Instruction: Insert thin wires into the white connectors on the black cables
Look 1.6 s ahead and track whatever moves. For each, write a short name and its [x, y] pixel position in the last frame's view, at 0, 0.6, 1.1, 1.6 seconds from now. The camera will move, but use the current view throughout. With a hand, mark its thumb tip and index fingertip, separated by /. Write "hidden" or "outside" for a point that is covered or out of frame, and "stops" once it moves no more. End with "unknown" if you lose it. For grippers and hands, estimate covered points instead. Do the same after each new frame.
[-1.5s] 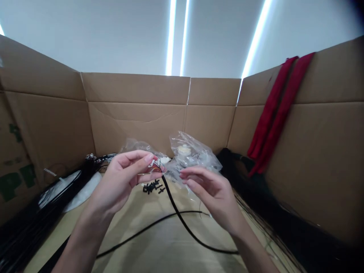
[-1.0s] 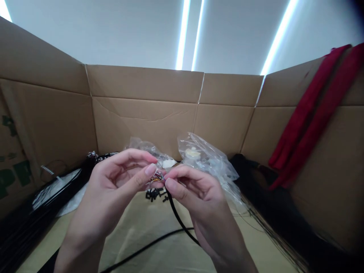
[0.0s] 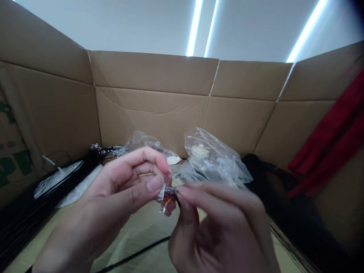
black cable with colored wires and white connectors: [175, 196] [172, 230] [172, 214] [170, 218]
left hand: [168, 174]/[171, 176] [155, 162]/[157, 157] [160, 181]/[161, 169] [159, 173]/[158, 164]

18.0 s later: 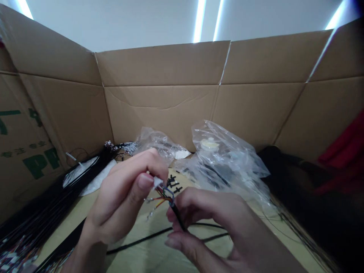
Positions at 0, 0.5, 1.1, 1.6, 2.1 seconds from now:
black cable with colored wires and white connectors: [179, 218] outside outside [203, 241] [207, 238]
black cable with small white connector: [145, 239] [145, 239] [145, 239] [210, 233] [220, 218]
right hand: [161, 232]/[177, 231] outside outside [246, 248]/[237, 236] [257, 224]/[254, 222]

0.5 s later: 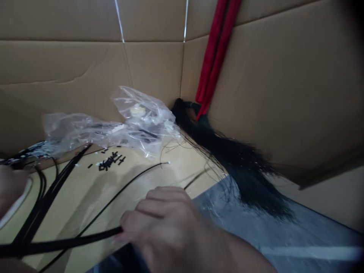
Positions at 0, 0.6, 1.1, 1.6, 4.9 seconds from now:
black cable with colored wires and white connectors: [85, 240] [142, 194] [141, 178] [138, 175] hidden
black cable with small white connector: [108, 204] [108, 204] [155, 172] [151, 159] [167, 209]
right hand: [113, 237]/[126, 234] [111, 252]/[120, 239] [171, 165]/[166, 162] [164, 148]/[163, 148] [180, 166]/[189, 172]

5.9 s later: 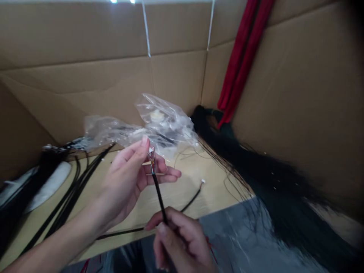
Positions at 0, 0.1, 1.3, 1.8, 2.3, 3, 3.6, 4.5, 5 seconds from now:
black cable with colored wires and white connectors: [161, 203] [152, 190] [131, 142] [127, 139] [119, 133] [69, 124] [78, 132] [70, 127] [62, 124]
left hand: [158, 133]/[159, 155] [118, 121]/[128, 145] unknown
right hand: [156, 223]/[135, 228] [156, 213]/[145, 218] [120, 152]/[114, 141] unknown

